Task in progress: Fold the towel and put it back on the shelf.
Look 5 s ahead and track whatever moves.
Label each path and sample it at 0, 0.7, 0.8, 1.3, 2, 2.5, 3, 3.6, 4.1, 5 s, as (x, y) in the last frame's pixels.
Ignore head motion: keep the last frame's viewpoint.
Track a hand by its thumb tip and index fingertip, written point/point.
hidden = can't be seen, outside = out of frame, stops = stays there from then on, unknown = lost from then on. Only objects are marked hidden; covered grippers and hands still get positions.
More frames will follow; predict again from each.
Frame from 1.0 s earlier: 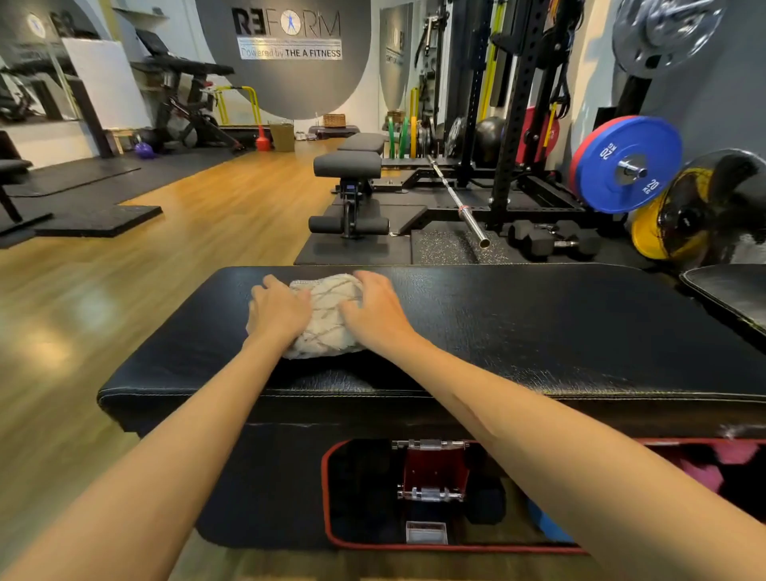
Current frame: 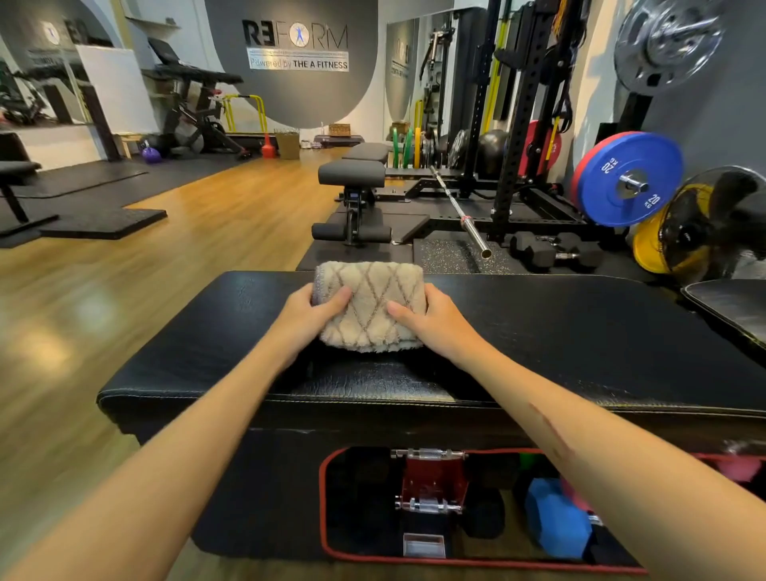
folded beige diamond-patterned towel: (370, 307) outside outside outside hidden hidden hidden hidden hidden outside
left hand: (353, 291)/(346, 291) outside outside outside unknown
right hand: (384, 309)/(400, 297) outside outside outside unknown

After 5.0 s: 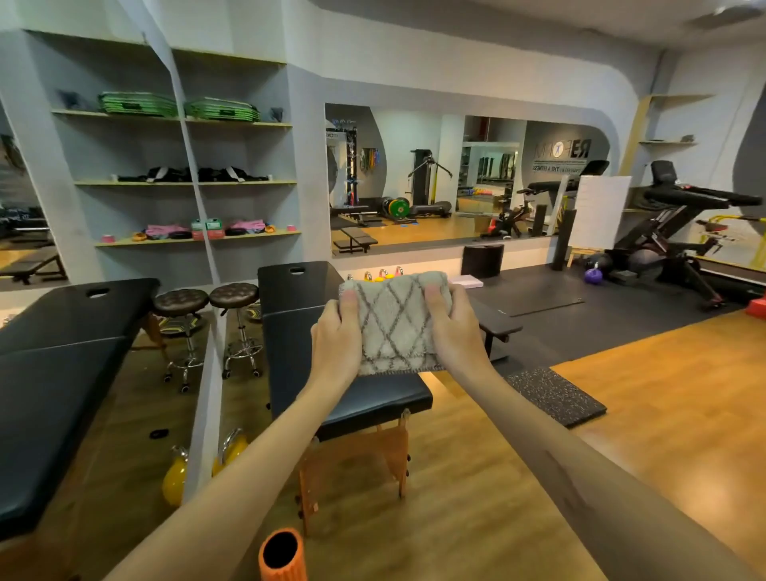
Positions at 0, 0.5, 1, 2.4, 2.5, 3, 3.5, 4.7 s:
folded beige diamond-patterned towel: (394, 323) (411, 277) (416, 242) (375, 212) (373, 211) (357, 200) (334, 194) (293, 177)
left hand: (348, 287)/(361, 310) (385, 251)/(384, 259) (396, 225)/(396, 233) (365, 203)/(362, 206) (363, 203)/(361, 205) (349, 194)/(347, 196) (326, 187)/(325, 189) (293, 176)/(287, 178)
right hand: (430, 279)/(428, 290) (430, 252)/(428, 259) (429, 224)/(428, 227) (378, 203)/(378, 204) (376, 202)/(375, 204) (363, 192)/(359, 197) (338, 187)/(337, 193) (300, 183)/(296, 176)

